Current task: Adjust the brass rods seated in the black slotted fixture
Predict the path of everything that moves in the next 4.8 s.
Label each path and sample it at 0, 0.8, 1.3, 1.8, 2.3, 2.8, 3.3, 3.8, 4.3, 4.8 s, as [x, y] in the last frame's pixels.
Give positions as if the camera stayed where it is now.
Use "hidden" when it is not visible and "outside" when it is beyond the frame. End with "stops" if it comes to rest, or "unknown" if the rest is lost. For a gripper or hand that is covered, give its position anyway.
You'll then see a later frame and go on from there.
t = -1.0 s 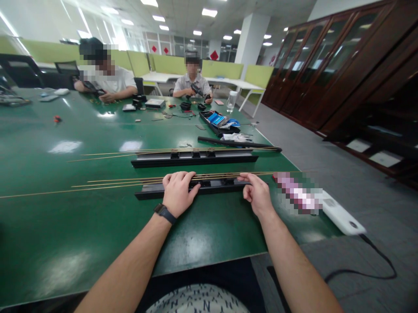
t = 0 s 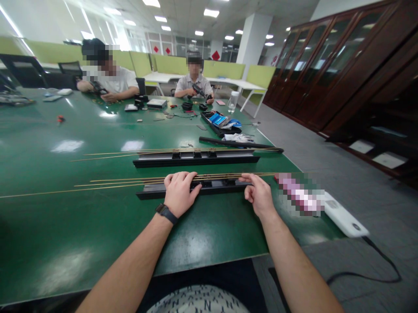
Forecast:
long thin brass rod: [137, 185] [137, 185] [137, 185] [139, 185] [140, 185] [141, 184] [141, 184] [143, 185] [144, 184] [147, 185]

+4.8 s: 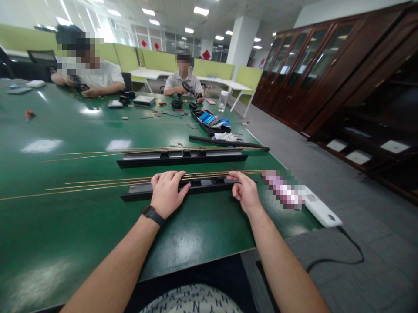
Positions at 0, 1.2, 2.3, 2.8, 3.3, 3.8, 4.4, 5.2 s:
long thin brass rod: [132, 186] [138, 184] [145, 184] [149, 182] [153, 182] [157, 181] [162, 181] [165, 181]

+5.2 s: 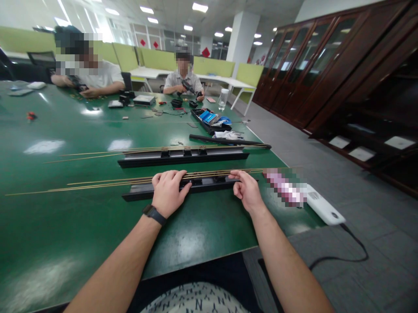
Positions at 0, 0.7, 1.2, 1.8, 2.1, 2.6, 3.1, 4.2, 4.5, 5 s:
long thin brass rod: [166, 180] [168, 180] [169, 180] [174, 182] [174, 180] [179, 180] [180, 180] [183, 178] [187, 177] [191, 177]

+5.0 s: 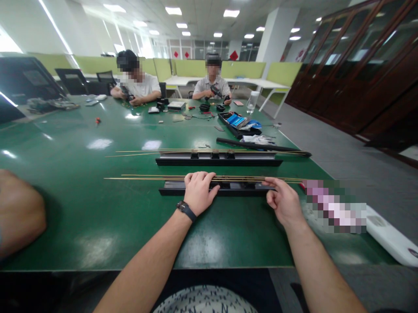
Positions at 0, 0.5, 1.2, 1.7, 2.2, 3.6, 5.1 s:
long thin brass rod: [218, 180] [221, 180] [224, 180] [224, 180] [225, 180] [227, 180] [229, 181]

